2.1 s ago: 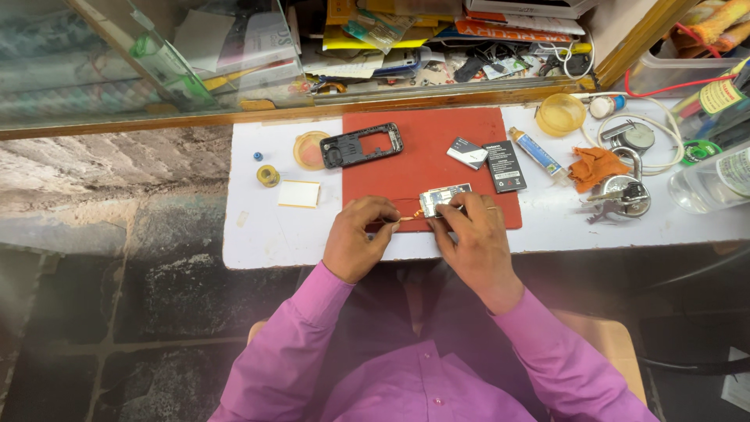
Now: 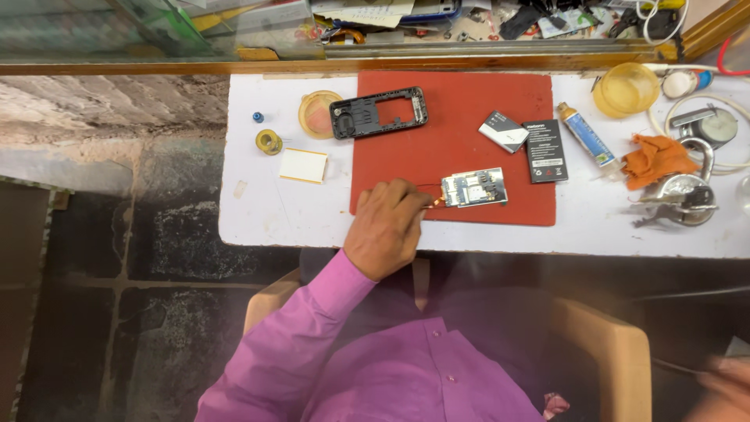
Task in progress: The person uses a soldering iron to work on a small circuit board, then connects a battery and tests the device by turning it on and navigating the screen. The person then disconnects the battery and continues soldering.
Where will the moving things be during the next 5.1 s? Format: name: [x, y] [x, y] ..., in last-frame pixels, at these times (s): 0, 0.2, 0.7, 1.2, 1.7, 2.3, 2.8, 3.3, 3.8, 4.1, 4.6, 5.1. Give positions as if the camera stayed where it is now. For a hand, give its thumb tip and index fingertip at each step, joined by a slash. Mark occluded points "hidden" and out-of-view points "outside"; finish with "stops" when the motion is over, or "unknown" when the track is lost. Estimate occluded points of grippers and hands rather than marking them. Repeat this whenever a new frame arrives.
grey soldering iron: hidden [577, 332] [522, 282] [534, 270] [538, 265] [538, 263] [538, 259] [540, 259] [573, 260] [540, 238] [512, 228] [507, 218]
left hand: [422, 215]/[428, 202] [427, 215]/[427, 203] [428, 212]/[428, 203] [422, 215]/[429, 201] [420, 216]/[430, 201] [421, 214]/[431, 201] [420, 213]/[429, 201] [422, 213]/[428, 203] [416, 193]/[414, 191] [412, 175]/[411, 179] [419, 172]/[416, 173] [427, 179]/[424, 178]
right hand: [653, 405]/[666, 383] [549, 323]/[560, 301] [482, 251]/[495, 237] [489, 235]/[499, 233] [486, 230]/[493, 225] [484, 229]/[491, 224] [485, 225]/[493, 222] [491, 226]/[497, 224] [537, 224]/[540, 218] [504, 192]/[504, 173] [470, 204]/[480, 174] [458, 191]/[470, 170]

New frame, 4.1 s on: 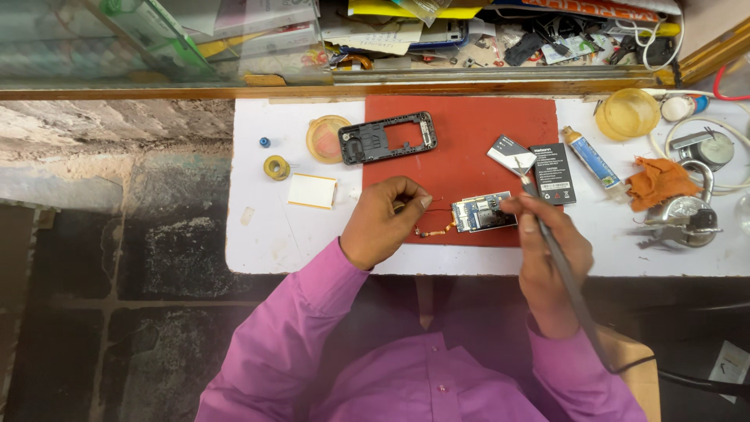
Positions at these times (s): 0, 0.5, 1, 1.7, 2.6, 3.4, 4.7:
grey soldering iron: [560, 264] [531, 252] [526, 243] [526, 237] [509, 238] [520, 234] [527, 234]
left hand: [428, 199]/[426, 203] [435, 197]/[432, 197] [444, 204]/[440, 202] [444, 201]/[441, 203] [441, 202]/[439, 205] [438, 196]/[434, 196] [435, 217]/[442, 205]
right hand: [523, 217]/[523, 199] [486, 228]/[498, 199] [475, 216]/[486, 195] [475, 203]/[482, 190] [459, 216]/[474, 192] [474, 205]/[486, 191] [480, 205]/[489, 191]

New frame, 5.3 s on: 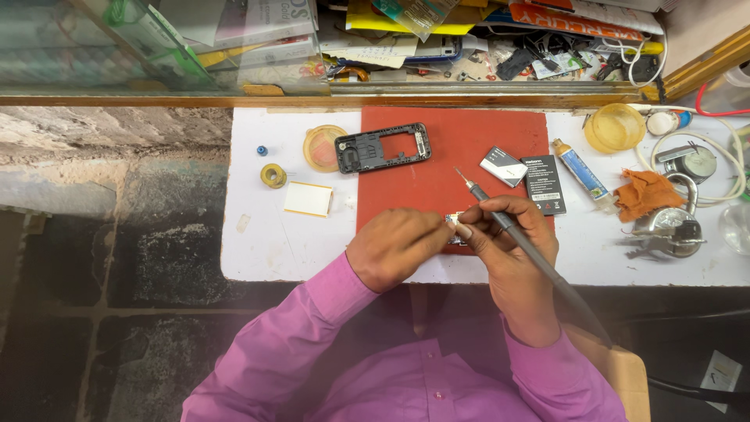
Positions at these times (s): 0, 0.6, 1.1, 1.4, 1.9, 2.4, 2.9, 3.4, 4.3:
grey soldering iron: [527, 247] [499, 257] [499, 254] [512, 251] [498, 256] [481, 269] [500, 264] [513, 258] [504, 258]
left hand: [433, 243]/[448, 224] [438, 225]/[437, 222] [440, 214]/[434, 218] [440, 212]/[435, 215] [441, 216]/[436, 220] [435, 221]/[435, 231] [441, 226]/[439, 229] stops
right hand: [467, 229]/[485, 206] [454, 226]/[467, 207] [457, 222]/[467, 206] [470, 218]/[483, 204] [458, 231]/[474, 218] [450, 237]/[457, 237] [460, 232]/[466, 221] [463, 226]/[473, 216] [459, 225]/[466, 215]

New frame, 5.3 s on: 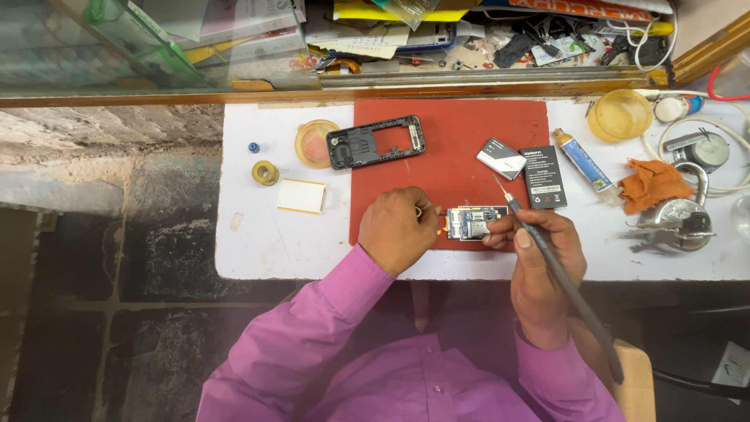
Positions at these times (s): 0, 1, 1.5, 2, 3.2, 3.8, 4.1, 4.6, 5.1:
grey soldering iron: [555, 267] [542, 262] [541, 257] [539, 255] [537, 255] [559, 266] [556, 267] [553, 269] [549, 269]
right hand: [523, 232]/[525, 214] [495, 233]/[498, 227] [493, 226]/[495, 227] [491, 225]/[493, 227] [489, 224]/[492, 227] [507, 227]/[508, 228] [508, 231]/[508, 233] [503, 233]/[505, 236] [501, 234]/[502, 234]

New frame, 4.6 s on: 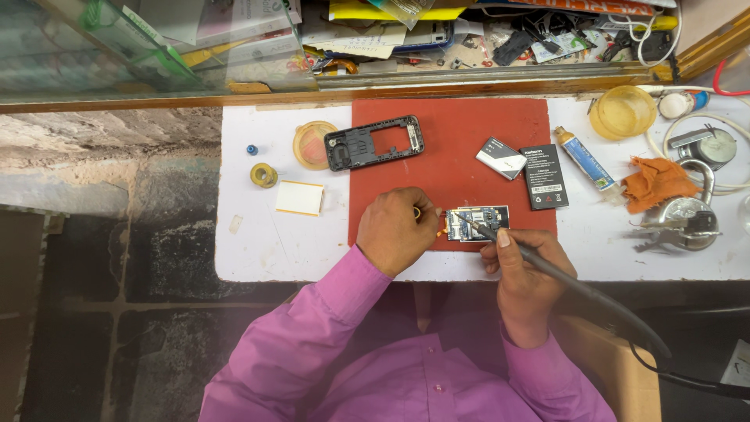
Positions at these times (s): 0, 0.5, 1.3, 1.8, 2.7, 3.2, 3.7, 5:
grey soldering iron: [553, 271] [549, 271] [556, 271] [556, 270] [553, 271] [551, 271] [547, 270] [538, 262]
left hand: [435, 213]/[425, 219] [436, 220]/[431, 222] [428, 219]/[434, 213] [431, 222]/[445, 204] [435, 225]/[436, 217] stops
right hand: [503, 234]/[505, 237] [500, 234]/[501, 235] [506, 232]/[507, 234] [505, 232]/[506, 234] [502, 234]/[504, 235] [499, 236]/[503, 234] [496, 235]/[499, 235] [488, 230]/[491, 234]

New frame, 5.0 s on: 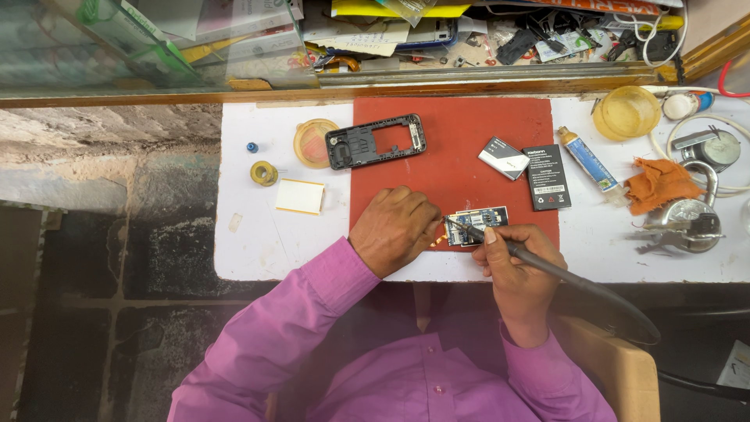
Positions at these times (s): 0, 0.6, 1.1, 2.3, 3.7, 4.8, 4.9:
grey soldering iron: [540, 264] [538, 263] [538, 263] [539, 264] [591, 278] [566, 284] [554, 277]
right hand: [490, 231]/[493, 235] [487, 231]/[491, 235] [487, 231]/[492, 235] [487, 232]/[492, 236] [546, 241]/[546, 243] [499, 243]/[501, 247] [493, 240]/[495, 244]

